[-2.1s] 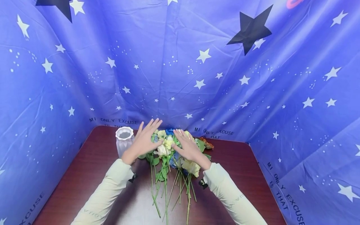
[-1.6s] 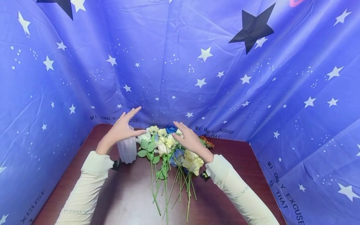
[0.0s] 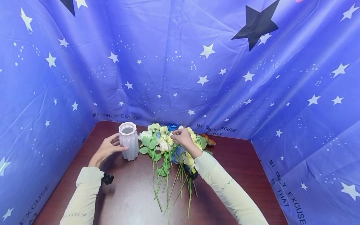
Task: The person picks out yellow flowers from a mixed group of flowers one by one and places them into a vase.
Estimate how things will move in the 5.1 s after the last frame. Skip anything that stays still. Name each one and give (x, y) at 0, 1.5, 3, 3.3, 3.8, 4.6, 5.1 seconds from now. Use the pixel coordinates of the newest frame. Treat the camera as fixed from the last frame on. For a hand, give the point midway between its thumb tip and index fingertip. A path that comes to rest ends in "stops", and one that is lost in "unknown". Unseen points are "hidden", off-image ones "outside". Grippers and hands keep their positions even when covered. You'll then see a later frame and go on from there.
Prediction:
yellow rose stem with two blooms: (160, 130) (160, 130) (160, 130) (159, 130) (159, 129) (161, 119) (163, 109)
left hand: (128, 141) (132, 143) (132, 146) stops
right hand: (176, 136) (175, 151) (173, 151) (172, 151) (171, 151) (171, 143) (172, 138)

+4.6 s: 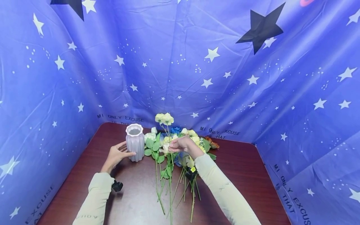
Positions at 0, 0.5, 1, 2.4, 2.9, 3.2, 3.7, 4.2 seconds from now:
yellow rose stem with two blooms: (165, 121) (167, 111) (169, 96) (157, 79) (152, 84) (150, 86) (143, 88) (135, 92)
right hand: (174, 145) (175, 140) (176, 129) (156, 114) (148, 117) (146, 118) (142, 121) (140, 124)

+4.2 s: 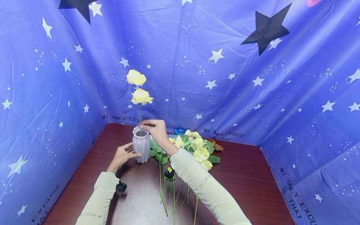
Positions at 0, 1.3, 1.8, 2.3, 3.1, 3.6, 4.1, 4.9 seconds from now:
yellow rose stem with two blooms: (139, 94) (131, 100) (130, 101) (126, 103) (118, 110) (120, 111) (117, 114) (124, 114)
right hand: (144, 125) (139, 129) (139, 130) (137, 130) (138, 132) (139, 133) (139, 133) (145, 133)

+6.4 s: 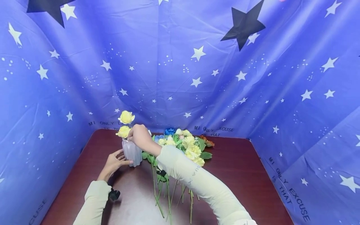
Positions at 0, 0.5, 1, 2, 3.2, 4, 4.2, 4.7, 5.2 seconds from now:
large ruffled yellow flower: (193, 152) (193, 152) (193, 152) (193, 152) (193, 152) (193, 152) (193, 152) (193, 152) (185, 151)
right hand: (131, 139) (145, 135) (170, 142) (179, 156) (178, 153) (180, 150) (180, 150) (176, 160) (178, 165)

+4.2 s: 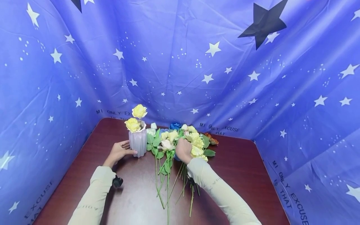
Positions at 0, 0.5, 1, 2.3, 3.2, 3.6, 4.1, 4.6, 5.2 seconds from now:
large ruffled yellow flower: (197, 146) (197, 146) (196, 148) (189, 136) (183, 128) (183, 122) (184, 113) (177, 99) (166, 91)
right hand: (185, 145) (181, 155) (182, 160) (181, 154) (181, 148) (182, 142) (182, 133) (176, 121) (163, 111)

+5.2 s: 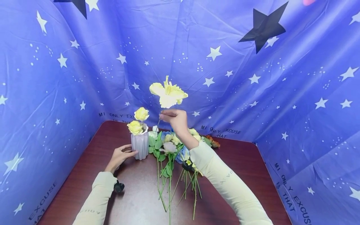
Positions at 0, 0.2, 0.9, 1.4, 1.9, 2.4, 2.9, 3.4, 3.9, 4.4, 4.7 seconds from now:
large ruffled yellow flower: (169, 94) (167, 93) (162, 96) (157, 101) (152, 109) (152, 111) (148, 113) (139, 116) (144, 115) (145, 121) (145, 121)
right hand: (165, 114) (161, 113) (156, 114) (154, 117) (151, 123) (151, 123) (157, 126) (154, 125) (165, 126) (158, 129) (161, 131)

